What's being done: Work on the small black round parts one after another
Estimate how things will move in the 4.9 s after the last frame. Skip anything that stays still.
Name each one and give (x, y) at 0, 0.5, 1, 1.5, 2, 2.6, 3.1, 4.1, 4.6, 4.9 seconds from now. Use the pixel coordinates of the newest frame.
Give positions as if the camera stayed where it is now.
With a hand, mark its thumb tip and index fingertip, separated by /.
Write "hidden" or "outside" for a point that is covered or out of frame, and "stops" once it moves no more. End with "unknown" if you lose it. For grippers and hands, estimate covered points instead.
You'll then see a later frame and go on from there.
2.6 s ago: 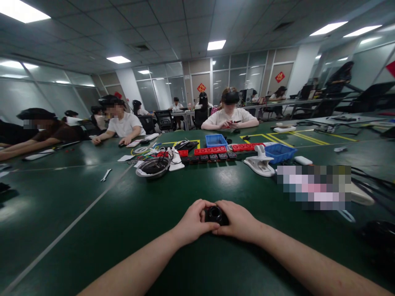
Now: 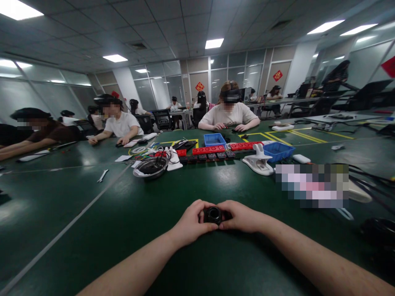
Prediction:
black round part with threaded neck: (214, 214) (212, 211) (214, 215) (214, 214) (214, 216) (213, 212) (213, 212) (200, 206) (117, 220) (80, 247)
black round ring nut: (216, 220) (215, 217) (216, 220) (217, 220) (217, 221) (217, 218) (216, 218) (225, 202) (224, 206) (220, 213)
left hand: (216, 227)/(216, 209) (216, 223)/(210, 208) (217, 228)/(216, 210) (217, 228)/(216, 210) (219, 230)/(214, 212) (217, 224)/(212, 208) (220, 233)/(214, 211) (206, 214)/(202, 204) (127, 223)/(119, 220) unknown
right hand: (221, 229)/(218, 221) (211, 226)/(219, 215) (221, 233)/(217, 221) (221, 232)/(214, 220) (219, 233)/(218, 219) (210, 230)/(220, 216) (210, 226)/(208, 203) (223, 206)/(221, 193) (223, 210)/(220, 199) (220, 216)/(217, 205)

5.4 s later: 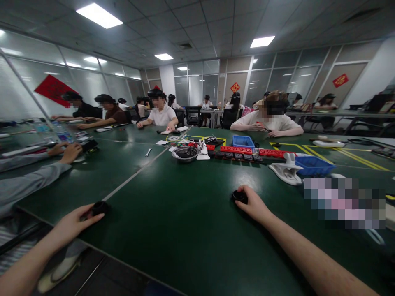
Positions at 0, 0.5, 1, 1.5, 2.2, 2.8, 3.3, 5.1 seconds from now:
black round ring nut: (239, 197) (239, 198) (234, 199) (180, 201) (70, 205) (87, 201) (102, 204) (111, 205)
left hand: (105, 211)/(101, 207) (112, 207)/(103, 191) (232, 209)/(225, 182) (213, 201)/(214, 189) (79, 198)/(76, 189) (94, 201)/(86, 195) (109, 206)/(103, 197) unknown
right hand: (239, 201)/(238, 193) (237, 203)/(236, 190) (240, 193)/(240, 179) (243, 189)/(241, 180) (237, 194)/(236, 185) stops

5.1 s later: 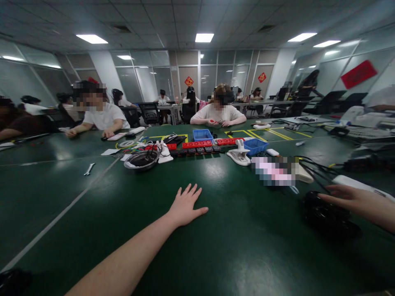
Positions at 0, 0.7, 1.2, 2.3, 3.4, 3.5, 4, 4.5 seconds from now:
black round part with ring fitted: hidden (303, 205) (253, 207) (199, 197) stops

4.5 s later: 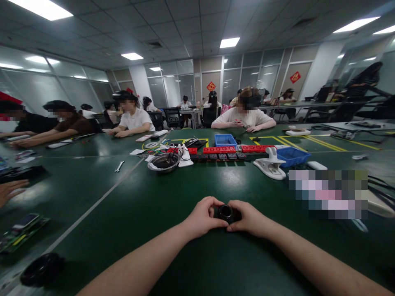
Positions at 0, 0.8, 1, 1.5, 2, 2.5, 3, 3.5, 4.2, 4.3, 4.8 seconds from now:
left hand: (228, 225)/(224, 208) (226, 224)/(227, 206) (226, 223)/(227, 205) (229, 223)/(221, 209) (229, 224)/(227, 207) (229, 222)/(221, 208) (228, 226)/(226, 208) (232, 227)/(222, 210) (233, 229)/(230, 210) stops
right hand: (228, 230)/(229, 217) (232, 227)/(224, 217) (232, 226)/(225, 218) (225, 224)/(232, 217) (233, 228)/(227, 218) (226, 222)/(231, 214) (234, 230)/(226, 218) (229, 231)/(230, 218) (233, 230)/(226, 218) (233, 231)/(227, 219) (230, 231)/(228, 219)

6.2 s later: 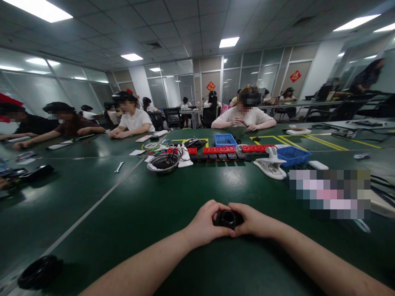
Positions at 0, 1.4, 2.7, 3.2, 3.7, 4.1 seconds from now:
left hand: (235, 235)/(230, 213) (230, 226)/(226, 207) (229, 228)/(230, 207) (235, 233)/(228, 211) (234, 231)/(230, 210) (232, 232)/(230, 210)
right hand: (231, 236)/(227, 219) (226, 227)/(227, 216) (233, 229)/(224, 220) (228, 234)/(226, 218) (230, 234)/(224, 218) (235, 231)/(227, 222)

